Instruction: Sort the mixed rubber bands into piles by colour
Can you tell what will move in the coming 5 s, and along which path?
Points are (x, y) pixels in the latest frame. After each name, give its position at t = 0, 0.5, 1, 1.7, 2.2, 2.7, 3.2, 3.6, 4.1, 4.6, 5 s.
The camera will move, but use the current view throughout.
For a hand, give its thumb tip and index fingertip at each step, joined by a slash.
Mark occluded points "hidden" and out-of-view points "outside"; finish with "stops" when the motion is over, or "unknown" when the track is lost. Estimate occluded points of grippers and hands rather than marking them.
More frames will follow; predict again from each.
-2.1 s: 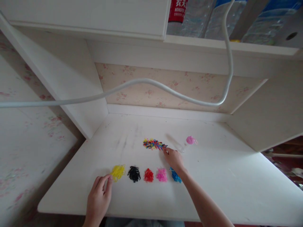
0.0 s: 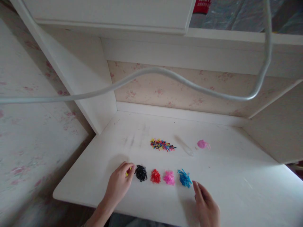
yellow rubber band: hidden hidden (153, 139) (151, 139) (141, 140) (147, 139) (133, 147) (123, 166) (123, 166) hidden hidden
left hand: (134, 168)/(135, 168) (150, 144)/(151, 145) (152, 139)/(154, 140) (152, 138)/(152, 139) (139, 140)/(140, 141) (146, 138)/(146, 140) (133, 148)/(134, 149) (122, 168)/(123, 165) (123, 170)/(124, 166) (114, 168)/(114, 165) (109, 172)/(109, 170)
right hand: (195, 184)/(194, 183) (191, 187)/(188, 185) (192, 184)/(188, 182) (193, 184)/(188, 184) (190, 187)/(187, 188) (191, 188)/(187, 187) (190, 187)/(186, 187) (189, 185)/(187, 185) (188, 185)/(186, 186) (191, 185)/(189, 184) (168, 158)/(166, 159)

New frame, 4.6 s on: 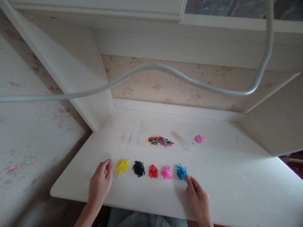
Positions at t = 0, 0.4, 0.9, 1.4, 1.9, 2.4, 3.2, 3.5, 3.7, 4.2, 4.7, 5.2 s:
yellow rubber band: (147, 141) (147, 141) (144, 144) (137, 147) (128, 159) hidden hidden hidden hidden hidden hidden hidden
yellow rubber band: hidden hidden hidden hidden hidden hidden hidden hidden hidden (151, 140) (147, 141) (129, 155)
left hand: (112, 165)/(112, 162) (106, 169)/(106, 167) (118, 181)/(119, 178) (117, 176)/(117, 173) (117, 178)/(118, 174) (126, 182)/(130, 173) (138, 165)/(139, 162) (150, 148)/(149, 149) (152, 144)/(151, 144) (151, 142)/(151, 142) (148, 140)/(148, 142) (128, 154)/(128, 158)
right hand: (188, 179)/(186, 179) (165, 154)/(164, 155) (145, 144)/(147, 146) (138, 146)/(139, 150) (132, 158)/(134, 165) (194, 176)/(193, 175) (201, 178)/(199, 177) (200, 178)/(198, 176) stops

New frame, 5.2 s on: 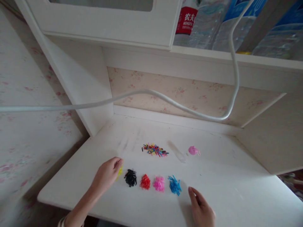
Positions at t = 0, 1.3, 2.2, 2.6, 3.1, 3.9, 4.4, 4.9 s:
yellow rubber band: hidden (156, 153) (124, 171) (125, 173) (125, 173) (118, 167) hidden hidden
left hand: (121, 160)/(121, 164) (106, 179)/(107, 176) (96, 177)/(97, 174) (96, 178)/(97, 175) (121, 173)/(124, 172) (115, 170)/(116, 169) (147, 146)/(148, 145) (145, 146)/(149, 144)
right hand: (190, 190)/(189, 190) (156, 154)/(155, 154) (127, 172)/(125, 174) (133, 160)/(132, 162) (180, 196)/(181, 195) (195, 196)/(194, 196) (190, 196)/(188, 196) (191, 197)/(188, 196)

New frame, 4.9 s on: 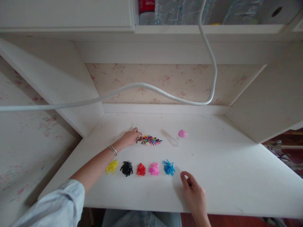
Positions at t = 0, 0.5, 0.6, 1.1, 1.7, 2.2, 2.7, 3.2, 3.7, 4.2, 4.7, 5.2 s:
yellow rubber band: (141, 134) (138, 135) (138, 135) (137, 135) (136, 134) (117, 147) (107, 164) hidden hidden hidden hidden hidden
black rubber band: hidden hidden hidden hidden hidden hidden hidden (142, 141) (147, 142) (125, 164) hidden hidden
left hand: (138, 138)/(142, 136) (136, 137)/(138, 138) (136, 137)/(138, 138) (137, 138)/(138, 135) (137, 136)/(137, 134) (117, 149)/(117, 146) (105, 167)/(106, 162) (107, 177)/(109, 174) (108, 176)/(110, 174) (109, 176)/(111, 175) (109, 173)/(111, 171) (131, 148)/(131, 148)
right hand: (182, 175)/(181, 175) (182, 175)/(181, 175) (182, 175)/(181, 175) (182, 176)/(181, 175) (182, 176)/(180, 175) (179, 174)/(178, 173) (143, 144)/(144, 144) (143, 142)/(143, 142) (146, 142)/(146, 143) (127, 166)/(126, 168) (137, 168)/(135, 172) (170, 174)/(171, 173)

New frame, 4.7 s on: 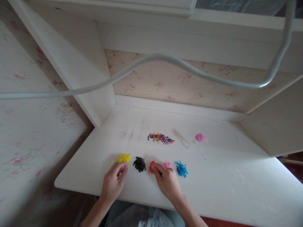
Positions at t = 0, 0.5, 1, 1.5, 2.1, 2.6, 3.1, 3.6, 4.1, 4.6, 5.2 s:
black rubber band: (148, 138) (148, 138) (148, 136) (138, 155) hidden hidden hidden hidden hidden hidden hidden
black rubber band: hidden (173, 141) (173, 141) (173, 141) (173, 141) (174, 142) (162, 144) (139, 159) hidden hidden hidden
left hand: (126, 167)/(127, 166) (146, 145)/(145, 145) (148, 139)/(147, 140) (138, 158)/(138, 159) (134, 172)/(136, 169) (131, 173)/(134, 170) (132, 173)/(135, 171) (132, 174)/(135, 173) (139, 158)/(140, 159) (153, 139)/(152, 139) (151, 137)/(150, 136)
right hand: (155, 167)/(152, 170) (189, 177)/(187, 175) (188, 180)/(185, 178) (187, 180)/(184, 178) (177, 147)/(176, 143) (175, 141)/(174, 141) (163, 145)/(161, 146) (141, 159)/(143, 165) unknown

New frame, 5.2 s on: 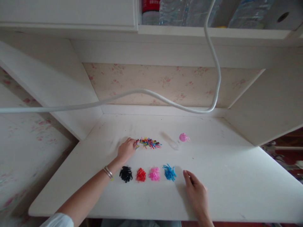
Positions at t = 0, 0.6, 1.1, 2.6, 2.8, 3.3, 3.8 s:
yellow rubber band: (136, 143) (133, 140) (132, 141) (101, 174) (101, 174) hidden hidden
left hand: (136, 143)/(136, 143) (132, 140)/(133, 140) (131, 141)/(132, 142) (100, 182)/(99, 184) (103, 183)/(100, 187) stops
right hand: (185, 173)/(183, 172) (184, 173)/(183, 173) (184, 173)/(182, 173) (179, 169)/(179, 170) (171, 163)/(170, 165) (150, 152)/(150, 152) (151, 148)/(154, 150)

